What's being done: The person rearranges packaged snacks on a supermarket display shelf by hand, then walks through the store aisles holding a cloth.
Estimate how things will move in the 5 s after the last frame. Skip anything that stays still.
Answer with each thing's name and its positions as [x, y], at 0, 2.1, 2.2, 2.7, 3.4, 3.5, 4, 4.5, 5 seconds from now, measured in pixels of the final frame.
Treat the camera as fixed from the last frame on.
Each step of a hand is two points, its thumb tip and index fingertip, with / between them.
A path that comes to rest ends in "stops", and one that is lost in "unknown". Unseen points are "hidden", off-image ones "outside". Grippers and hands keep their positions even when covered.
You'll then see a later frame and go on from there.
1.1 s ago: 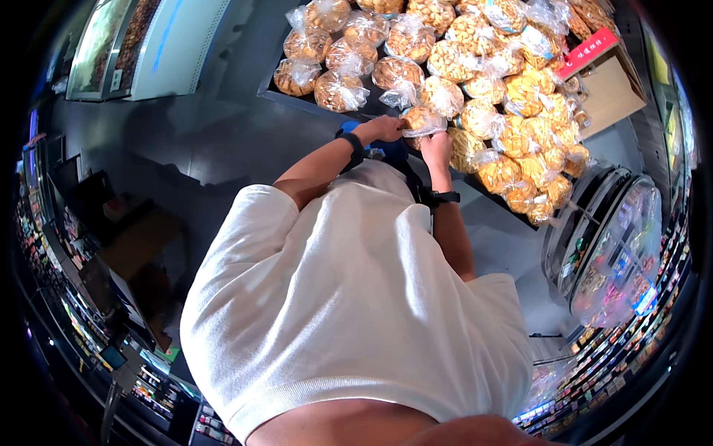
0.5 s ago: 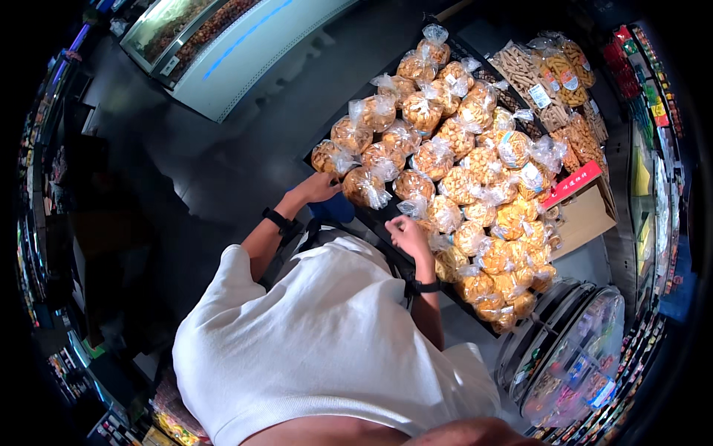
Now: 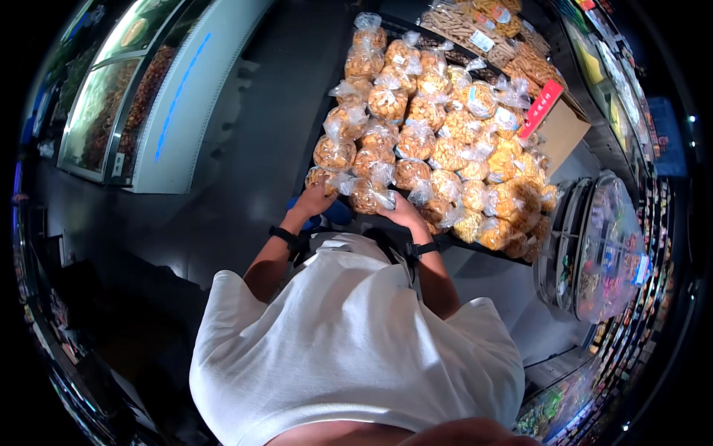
blue cloth: [330, 212] [355, 192] [357, 190] [392, 182] [389, 182] [391, 183] [305, 180] [293, 203] [303, 205]
bag of yellow snacks with blue label: [481, 100] [506, 166] [511, 157] [474, 100] [472, 104] [471, 106] [480, 106] stops
left hand: [335, 196]/[325, 177] [359, 178]/[357, 177] [364, 175]/[361, 173] [402, 169]/[399, 167] [396, 167]/[394, 165] [397, 166]/[393, 166] [300, 164]/[291, 165] [302, 190]/[294, 183] [309, 220]/[312, 214]
right hand: [378, 211]/[389, 197] [522, 164]/[528, 161] [528, 152]/[534, 145] [490, 95]/[490, 92] [480, 87]/[485, 93] [478, 88]/[485, 93] [420, 188]/[423, 170] [298, 216]/[299, 191] [300, 220]/[314, 214]

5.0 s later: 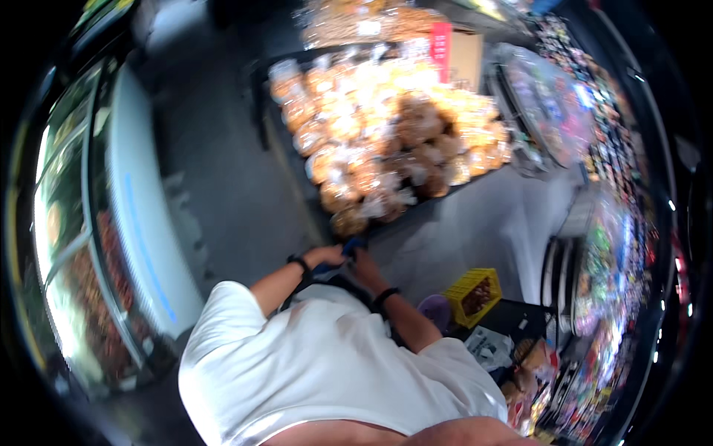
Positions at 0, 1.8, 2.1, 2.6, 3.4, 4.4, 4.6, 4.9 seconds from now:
blue cloth: [343, 253] [336, 229] [322, 207] [302, 155] [289, 259] [369, 397] [370, 412] [365, 438]
left hand: [355, 260]/[351, 255] [309, 206]/[320, 213] [296, 187]/[309, 192] [285, 145]/[299, 140] [292, 248]/[310, 253] outside outside outside
right hand: [354, 265]/[359, 253] [321, 238]/[329, 243] [304, 205]/[317, 214] [283, 158]/[293, 164] [286, 254]/[295, 256] [376, 400]/[373, 401] [374, 417]/[374, 425] [366, 438]/[373, 445]

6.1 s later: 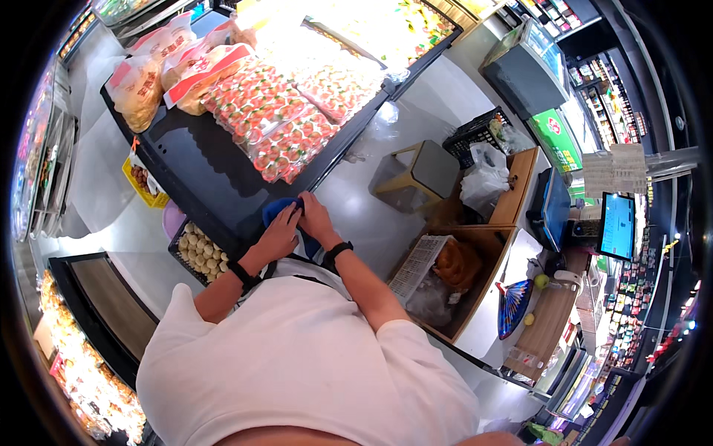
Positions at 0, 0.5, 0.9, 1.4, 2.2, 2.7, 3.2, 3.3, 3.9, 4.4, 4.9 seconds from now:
blue cloth: [283, 212] [283, 197] [296, 194] [281, 216] [287, 219] [277, 233] [269, 249] [281, 239] [275, 227] [268, 238] [271, 251]
left hand: [294, 238]/[300, 210] [294, 219]/[294, 195] [300, 215]/[305, 189] [131, 274]/[110, 269] outside outside unknown
right hand: [299, 211]/[300, 198] [297, 198]/[294, 182] [305, 190]/[310, 181] [285, 205]/[283, 194] [293, 212]/[282, 202] [283, 228]/[274, 215] [275, 242]/[266, 227] [286, 230]/[279, 214] [283, 221]/[276, 209] [276, 235]/[268, 223] [271, 250]/[266, 240]

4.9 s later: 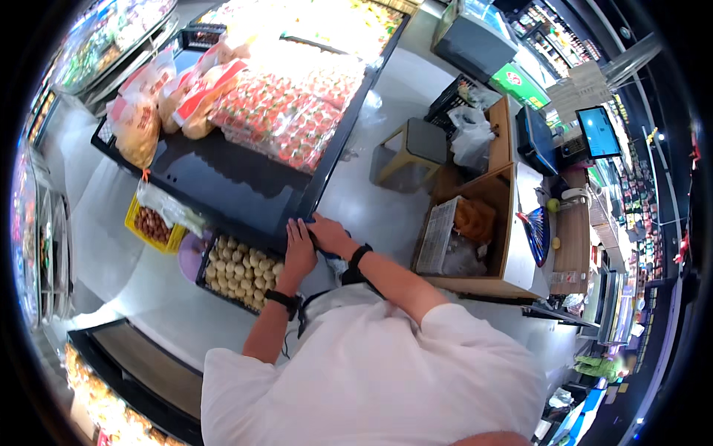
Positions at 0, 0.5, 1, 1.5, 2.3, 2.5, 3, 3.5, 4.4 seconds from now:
blue cloth: [313, 235] [342, 201] [324, 204] [304, 240] [257, 372] [227, 406] [172, 424] [160, 417] [111, 367]
left hand: [308, 244]/[303, 220] [324, 211]/[307, 186] [321, 204]/[314, 187] outside unknown
right hand: [313, 234]/[304, 227] [319, 195]/[316, 192] [315, 201]/[309, 195] [304, 236]/[297, 227] [265, 361]/[255, 368] [230, 397]/[223, 405] [174, 424]/[163, 429] [159, 413]/[154, 414] [102, 366]/[101, 360]

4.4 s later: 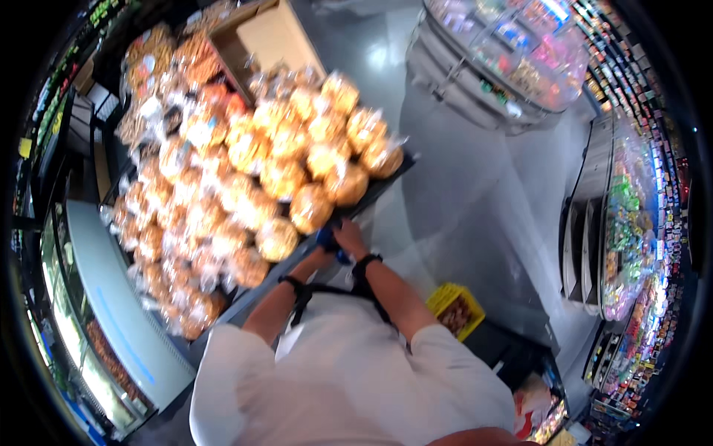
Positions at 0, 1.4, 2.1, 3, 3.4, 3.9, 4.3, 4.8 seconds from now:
blue cloth: [329, 237] [523, 111] [502, 55] [481, 56] [477, 50] [482, 37] [482, 41] [490, 34]
left hand: [338, 253]/[337, 239] [522, 107]/[519, 107] [511, 47]/[513, 46] outside outside outside outside [480, 31]/[490, 31]
right hand: [336, 223]/[344, 221] [531, 114]/[534, 111] [502, 63]/[506, 59] [485, 61]/[486, 61] [479, 51]/[481, 54] [477, 34]/[483, 37] [474, 38]/[485, 42] [479, 35]/[485, 36]

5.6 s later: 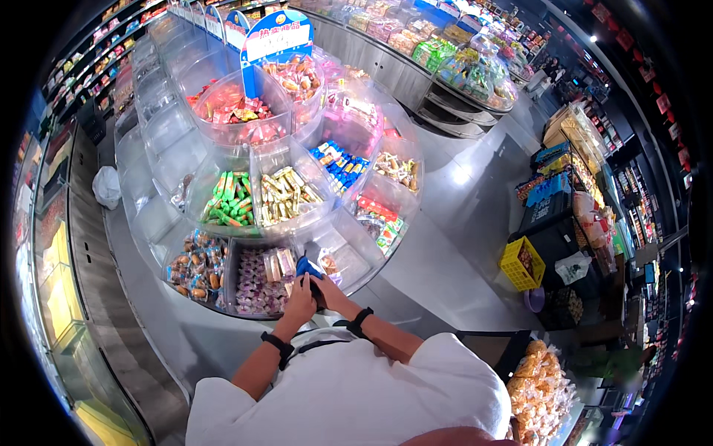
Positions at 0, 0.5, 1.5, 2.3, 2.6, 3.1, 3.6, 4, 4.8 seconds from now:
blue cloth: [309, 270] [309, 284] [237, 309] [238, 290] [237, 283] [219, 314] [169, 252] [174, 263] [171, 243]
left hand: [310, 294]/[307, 271] [311, 309]/[305, 287] [232, 323]/[230, 307] [230, 283]/[233, 273] [222, 280]/[237, 265] [198, 307]/[212, 299] [169, 239]/[173, 235] [165, 249]/[170, 242] [167, 243]/[169, 232]
right hand: [311, 290]/[305, 273] [312, 306]/[304, 289] [239, 322]/[237, 310] [238, 284]/[236, 270] [242, 282]/[247, 273] [205, 314]/[218, 298] [165, 273]/[169, 259] [161, 273]/[170, 261] [171, 260]/[172, 248]

